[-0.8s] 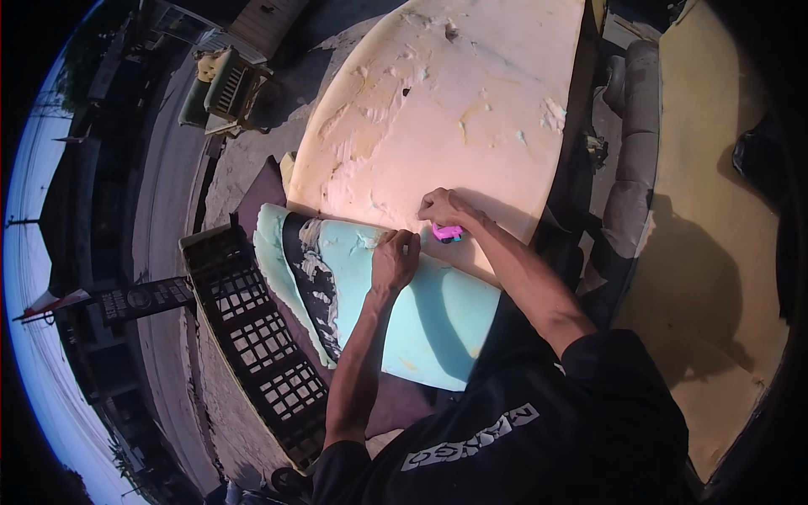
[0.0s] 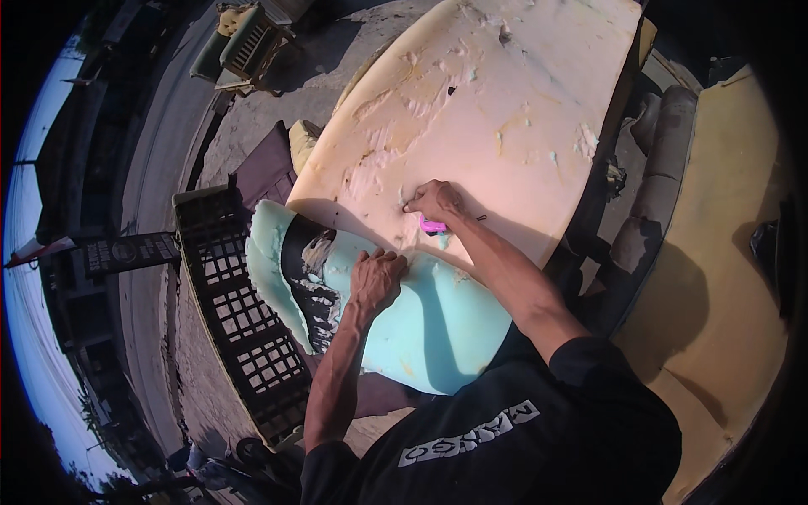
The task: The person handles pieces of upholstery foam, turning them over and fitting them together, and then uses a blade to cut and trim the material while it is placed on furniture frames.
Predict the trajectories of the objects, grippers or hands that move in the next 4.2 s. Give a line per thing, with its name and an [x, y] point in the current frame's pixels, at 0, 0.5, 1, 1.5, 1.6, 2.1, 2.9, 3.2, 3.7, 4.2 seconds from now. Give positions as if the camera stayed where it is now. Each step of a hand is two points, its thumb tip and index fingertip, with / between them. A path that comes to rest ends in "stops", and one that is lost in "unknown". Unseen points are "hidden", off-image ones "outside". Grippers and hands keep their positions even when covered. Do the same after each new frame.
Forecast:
light blue foam sheet with black strip: [372, 307] [373, 305] [375, 300] [376, 308] [370, 306] [398, 332] [419, 347] [430, 353] [384, 346] [379, 307]
small pink and teal tool: [433, 226] [435, 223] [397, 240] [401, 225] [395, 226] [403, 221] [404, 204] [404, 202] [464, 244] [483, 257]
left hand: [404, 269]/[396, 268] [426, 278]/[411, 280] [366, 225]/[352, 221] [371, 247]/[350, 242] [365, 242]/[343, 234] [388, 310]/[375, 318] [437, 375]/[426, 380] [451, 393]/[438, 393] [485, 349]/[474, 329] [455, 339]/[459, 330]
right hand: [403, 212]/[414, 205] [404, 209]/[417, 207] [366, 218]/[376, 211] [368, 207]/[372, 196] [365, 208]/[369, 196] [369, 205]/[377, 197] [374, 196]/[381, 188] [374, 198]/[381, 189] [431, 218]/[437, 216] [462, 223]/[461, 226]

